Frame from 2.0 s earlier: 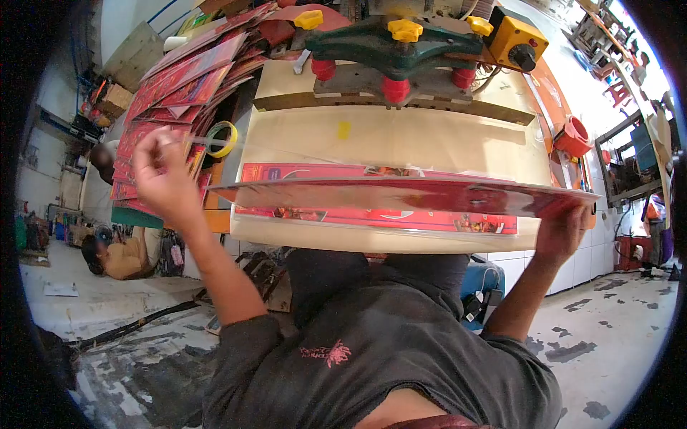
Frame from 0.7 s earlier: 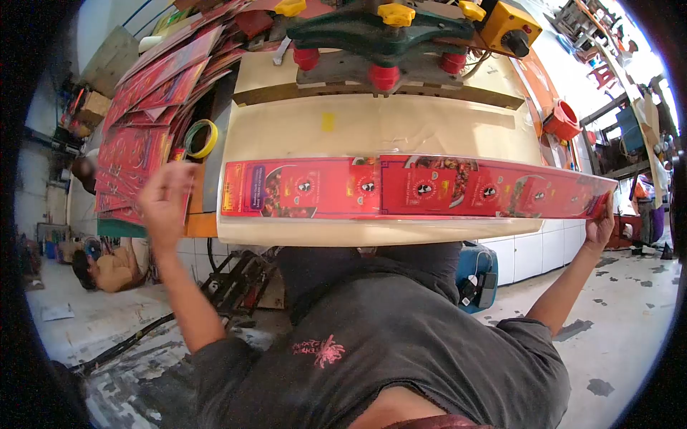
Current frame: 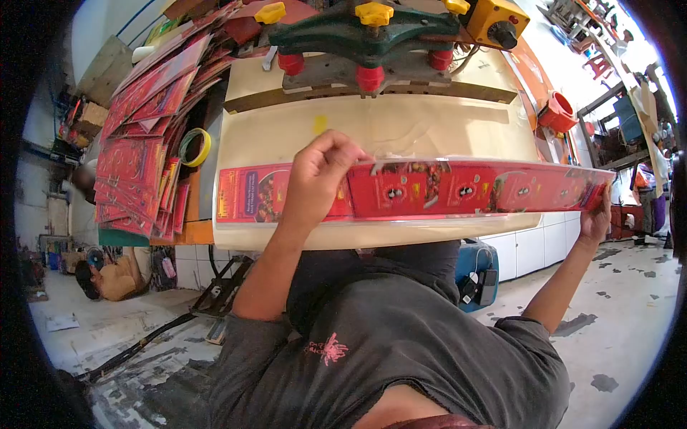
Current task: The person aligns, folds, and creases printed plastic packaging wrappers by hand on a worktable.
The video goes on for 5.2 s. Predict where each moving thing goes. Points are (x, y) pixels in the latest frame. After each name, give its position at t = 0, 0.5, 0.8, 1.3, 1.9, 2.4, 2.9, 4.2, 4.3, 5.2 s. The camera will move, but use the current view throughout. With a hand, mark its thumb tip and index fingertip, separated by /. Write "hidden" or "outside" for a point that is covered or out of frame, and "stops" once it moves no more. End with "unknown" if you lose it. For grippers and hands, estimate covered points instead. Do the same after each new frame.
long red printed plastic wrapper: (488, 188) (488, 192) (475, 172) (398, 163) (329, 178) (323, 184) (241, 179) (218, 170) (209, 165) (127, 94)
thin clear plastic strip: (376, 164) (251, 185) (199, 197) hidden hidden hidden hidden hidden hidden hidden
left hand: (355, 146)/(359, 154) (172, 178)/(181, 185) (119, 326)/(123, 319) (168, 235)/(165, 225) (169, 226)/(173, 211) (171, 222)/(177, 209) (177, 180)/(185, 163) (175, 163)/(171, 149) (184, 167)/(180, 153) (99, 101)/(101, 103)
right hand: (607, 194)/(606, 180) (603, 209)/(602, 192) (593, 200)/(590, 186) (569, 172)/(563, 159) (501, 144)/(480, 127) (512, 154)/(483, 140) (489, 190)/(464, 168) (408, 264)/(396, 244) (407, 250)/(394, 237) (395, 260)/(387, 265)

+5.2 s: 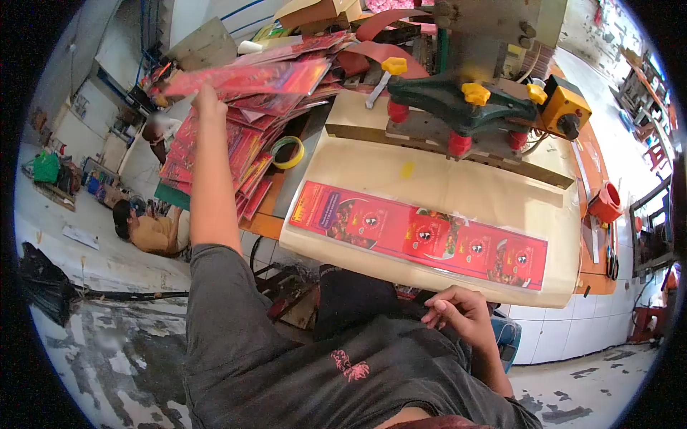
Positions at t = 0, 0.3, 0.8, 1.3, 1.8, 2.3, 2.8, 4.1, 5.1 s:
long red printed plastic wrapper: (236, 80) (256, 85) (262, 80) stops
long red printed plastic wrapper: (413, 232) (413, 232) (413, 232) (430, 238) (430, 235) (432, 226) (447, 218) (451, 185) (443, 179)
left hand: (209, 74)/(209, 77) (269, 85)/(252, 78) (314, 168)/(309, 155) (320, 207)/(304, 194) (298, 207)/(293, 194) (276, 203)/(279, 188) (288, 188)/(289, 175) (325, 159)/(324, 152) (329, 159)/(327, 155)
right hand: (439, 302)/(430, 305) (451, 303)/(442, 306) (557, 249)/(555, 248) (551, 251)/(552, 251) (554, 252)/(555, 238) (564, 254)/(564, 240) (564, 243)/(565, 231) (553, 205)/(554, 201) (551, 203)/(552, 198)

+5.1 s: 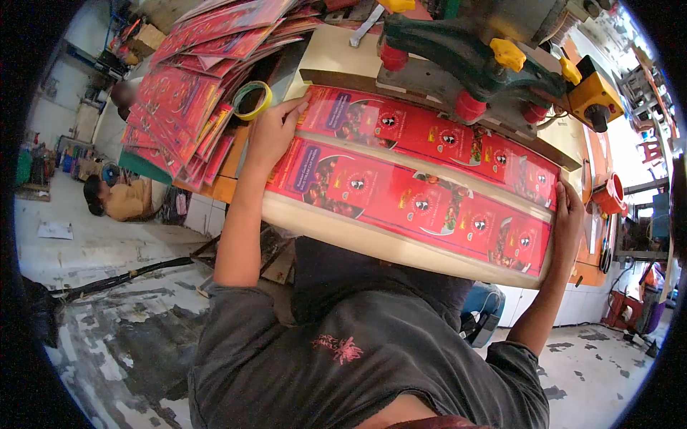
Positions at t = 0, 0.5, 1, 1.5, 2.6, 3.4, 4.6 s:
long red printed plastic wrapper: (442, 137) (447, 141) (457, 144) stops

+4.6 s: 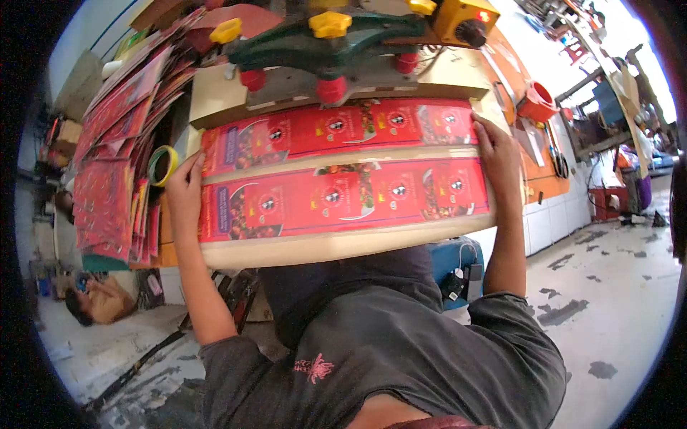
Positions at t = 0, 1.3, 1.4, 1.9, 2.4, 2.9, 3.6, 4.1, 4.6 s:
long red printed plastic wrapper: (341, 127) (341, 126) (340, 126) (340, 127) (342, 126) (342, 126) (345, 134) (333, 191) (315, 280)
left hand: (199, 158)/(198, 152) (200, 159)/(198, 151) (200, 159)/(199, 150) (200, 158)/(199, 150) (200, 158)/(199, 150) (195, 157)/(194, 149) (184, 161)/(185, 151) (162, 244)/(153, 228) (223, 229)/(220, 210)

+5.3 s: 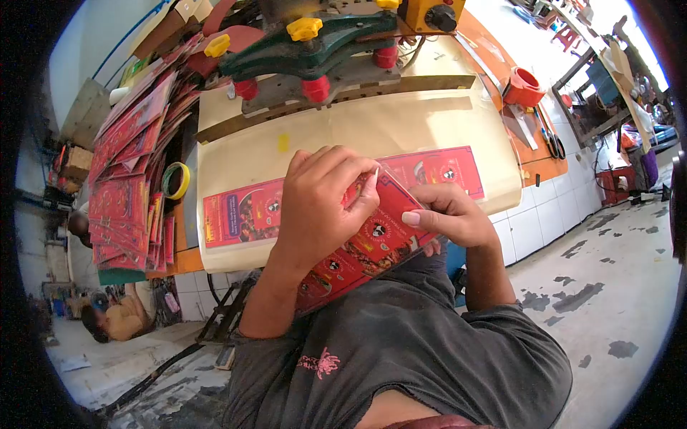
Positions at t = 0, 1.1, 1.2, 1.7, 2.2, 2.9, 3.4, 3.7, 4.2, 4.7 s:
long red printed plastic wrapper: (325, 270) (328, 266) (329, 266) (347, 266) (372, 273) (405, 289) (399, 274) (387, 257) (481, 221) (484, 181)
thin clear plastic strip: hidden hidden hidden hidden hidden hidden (358, 282) (283, 267) hidden hidden
left hand: (370, 180)/(372, 170) (370, 178)/(367, 178) (368, 178)/(366, 180) (376, 215)/(366, 215) (393, 244)/(378, 241) (401, 297)/(385, 285) (333, 283)/(331, 283) (187, 250)/(200, 249) (94, 286)/(98, 289) (109, 269)/(116, 271)
right hand: (407, 218)/(392, 213) (398, 221)/(396, 232) (398, 223)/(394, 231) (408, 247)/(393, 239) (401, 272)/(397, 264) (413, 299)/(398, 291) (450, 275)/(421, 266) (507, 208)/(497, 199) (585, 168)/(579, 159) (582, 166)/(575, 157)

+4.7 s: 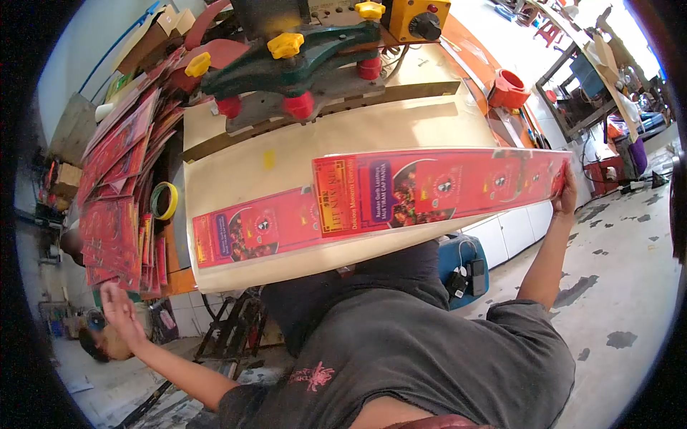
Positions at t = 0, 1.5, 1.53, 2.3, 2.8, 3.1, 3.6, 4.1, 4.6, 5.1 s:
long red printed plastic wrapper: (472, 184) (288, 207) (288, 206) (284, 206) (262, 223) (207, 249) (136, 272) (263, 282) (288, 286) (296, 278)
left hand: (104, 293)/(111, 295) (222, 265)/(232, 254) (221, 265)/(230, 253) (219, 272)/(224, 263) (203, 271)/(203, 258) (150, 284)/(149, 271) (121, 293)/(120, 279) (224, 271)/(222, 279) (259, 271)/(255, 272) (275, 265)/(271, 264)
right hand: (570, 164)/(563, 155) (429, 181)/(412, 173) (428, 182)/(413, 179) (430, 181)/(419, 203) (409, 216)/(407, 231) (406, 254)/(394, 239) (418, 262)/(398, 257) (471, 428)/outside (490, 395)/(440, 427) (429, 224)/(417, 218)

